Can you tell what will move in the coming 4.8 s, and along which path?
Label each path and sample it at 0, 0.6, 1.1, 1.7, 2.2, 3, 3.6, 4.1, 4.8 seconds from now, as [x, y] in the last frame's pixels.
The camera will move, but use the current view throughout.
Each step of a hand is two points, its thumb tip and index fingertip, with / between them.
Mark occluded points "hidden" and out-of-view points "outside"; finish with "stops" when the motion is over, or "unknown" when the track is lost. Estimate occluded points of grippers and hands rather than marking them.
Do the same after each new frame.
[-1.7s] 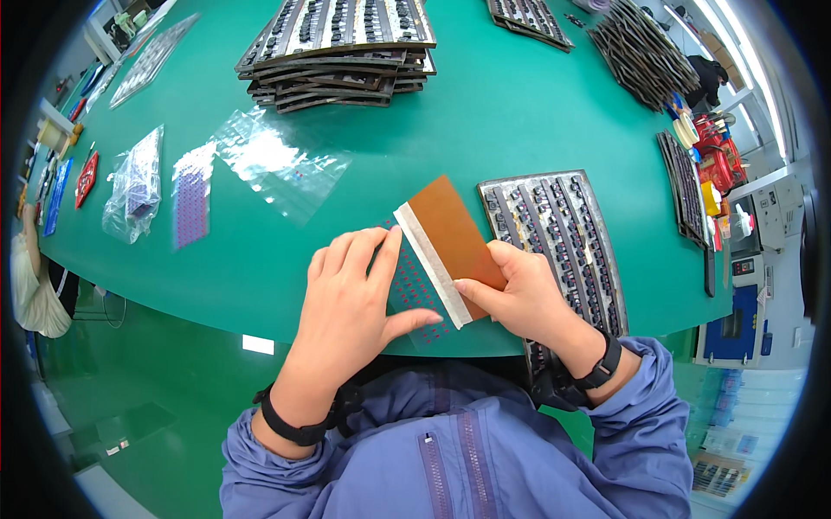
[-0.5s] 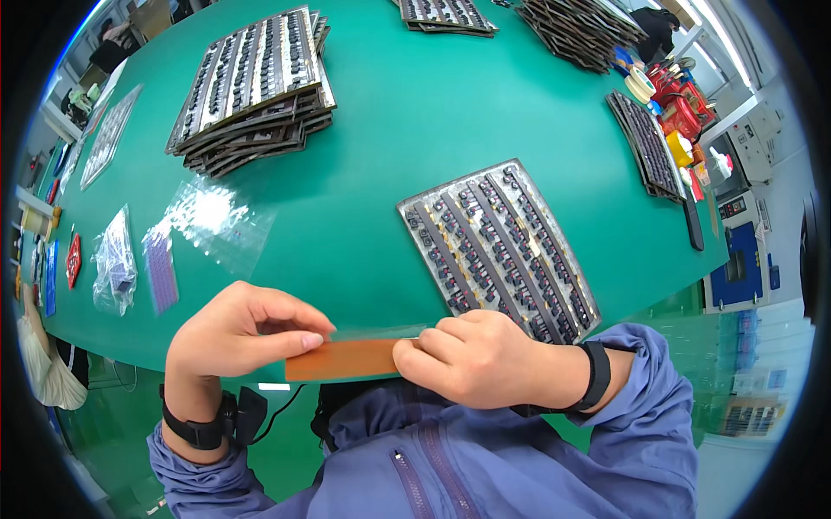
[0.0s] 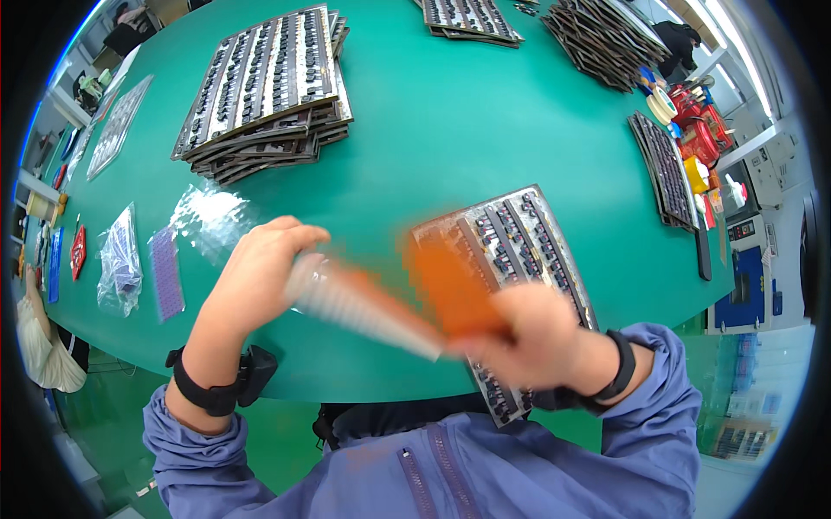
brown rectangular card: [452, 279] [450, 197] [440, 199] [445, 194] [441, 191] [468, 174] [510, 183] [672, 194] [657, 208]
clear sheet of small stickers: [361, 308] [334, 295] stops
metal tray of black components: [509, 288] [509, 288] [509, 288] [509, 288] [509, 288] [509, 288] [500, 316] [591, 211] [599, 154]
white tape strip: hidden [431, 212] [421, 215] [427, 210] [422, 204] [447, 180] [486, 198] [664, 186] [647, 201]
left hand: [317, 259]/[322, 244] [415, 320]/[437, 284] [421, 323]/[439, 287] [421, 318]/[436, 278] [419, 306]/[428, 264] [423, 300]/[425, 258] [481, 401]/[480, 387] [530, 256]/[529, 256] [562, 191]/[545, 193]
right hand: [456, 339]/[459, 313] [457, 238]/[459, 216] [451, 244]/[457, 224] [453, 239]/[458, 221] [446, 233]/[451, 215] [465, 203]/[468, 191] [512, 221]/[501, 187] [664, 208]/[660, 198] [652, 219]/[651, 212]

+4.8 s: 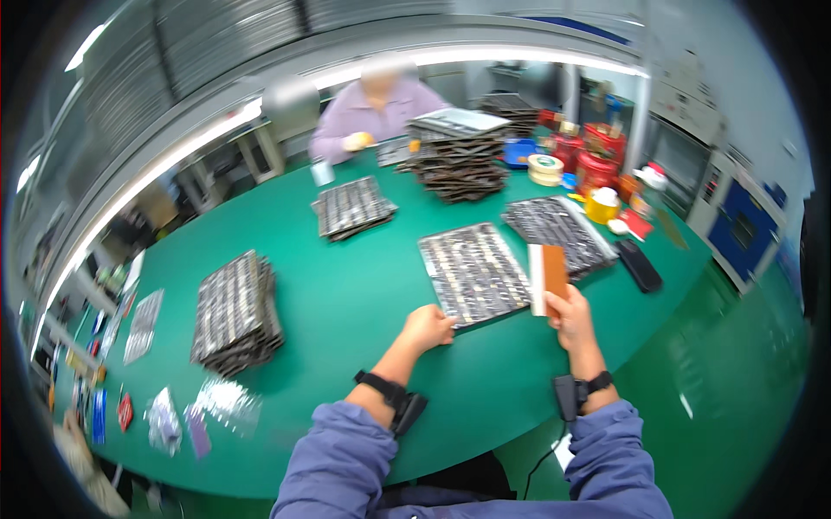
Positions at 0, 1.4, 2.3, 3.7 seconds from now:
brown rectangular card: [549, 279] [562, 276] [497, 373] [463, 406]
metal tray of black components: [227, 304] [232, 301] [395, 402] [397, 409]
white tape strip: [536, 280] [549, 277] [483, 382] [452, 421]
left hand: [457, 319]/[449, 326] [205, 347]/[207, 339] [365, 475]/[367, 463] [451, 470]/[458, 452]
right hand: [547, 293]/[548, 285] [560, 286]/[559, 281] [502, 393]/[500, 374] [477, 429]/[483, 417]

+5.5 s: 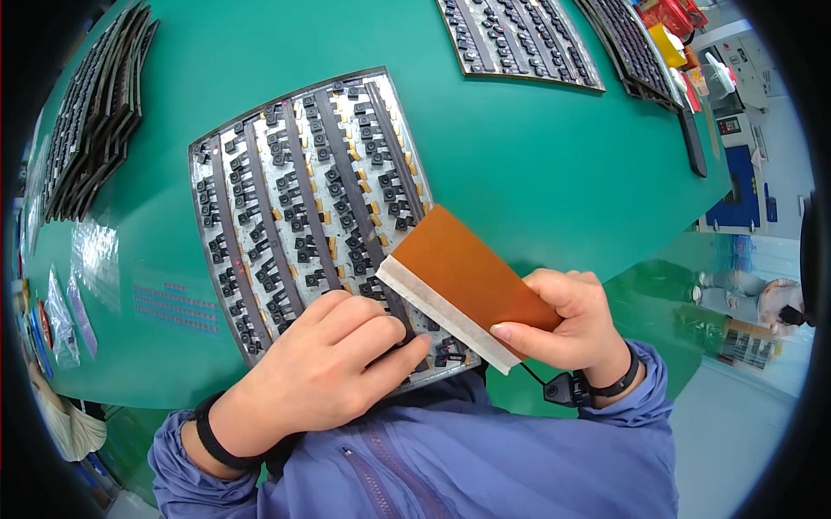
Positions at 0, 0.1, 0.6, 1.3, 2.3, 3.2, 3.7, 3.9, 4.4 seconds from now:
brown rectangular card: [467, 285] [468, 287] [470, 279] [472, 268] [478, 255] [481, 238] [483, 233] [478, 230] [479, 229]
white tape strip: [448, 314] [448, 315] [451, 306] [450, 292] [455, 279] [458, 263] [462, 259] [456, 255] [457, 252]
left hand: [385, 372]/[424, 344] [389, 374]/[428, 345] [397, 365]/[436, 338] [387, 343]/[418, 309] [389, 308]/[411, 277] [367, 326]/[389, 269] [375, 293]/[400, 240] [374, 292]/[398, 234] [370, 280]/[394, 225]
right hand: [495, 331]/[498, 303] [498, 331]/[500, 307] [502, 323]/[500, 301] [499, 310]/[499, 287] [501, 298]/[505, 282] [504, 279]/[508, 260] [505, 273]/[504, 251] stops

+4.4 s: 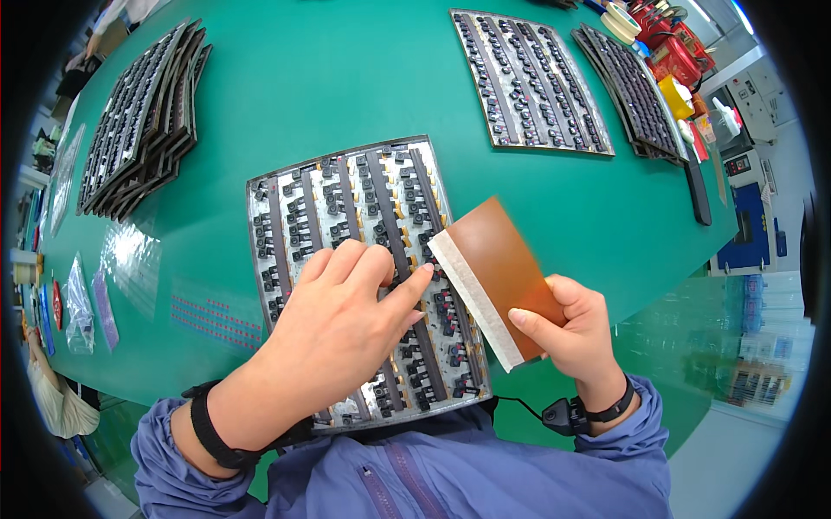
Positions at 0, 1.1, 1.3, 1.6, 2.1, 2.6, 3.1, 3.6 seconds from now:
brown rectangular card: [496, 280] [516, 290] [454, 374] [393, 447] [418, 455] [436, 440] [445, 432] [500, 369]
white tape strip: [476, 300] [486, 307] [419, 399] [360, 461] [390, 466] [410, 457] [426, 468] [442, 493]
left hand: [401, 318]/[425, 274] [383, 331]/[388, 252] [348, 397]/[346, 334] [329, 421]/[304, 406] [358, 417]/[339, 426] [380, 420]/[357, 439] [397, 452]/[392, 462] [412, 517]/outside
right hand: [515, 314]/[514, 298] [521, 337]/[515, 299] [479, 419]/[470, 381] [412, 479]/[430, 443] [418, 465]/[447, 454] [434, 427]/[452, 421] [444, 430]/[455, 420] [499, 355]/[513, 366]

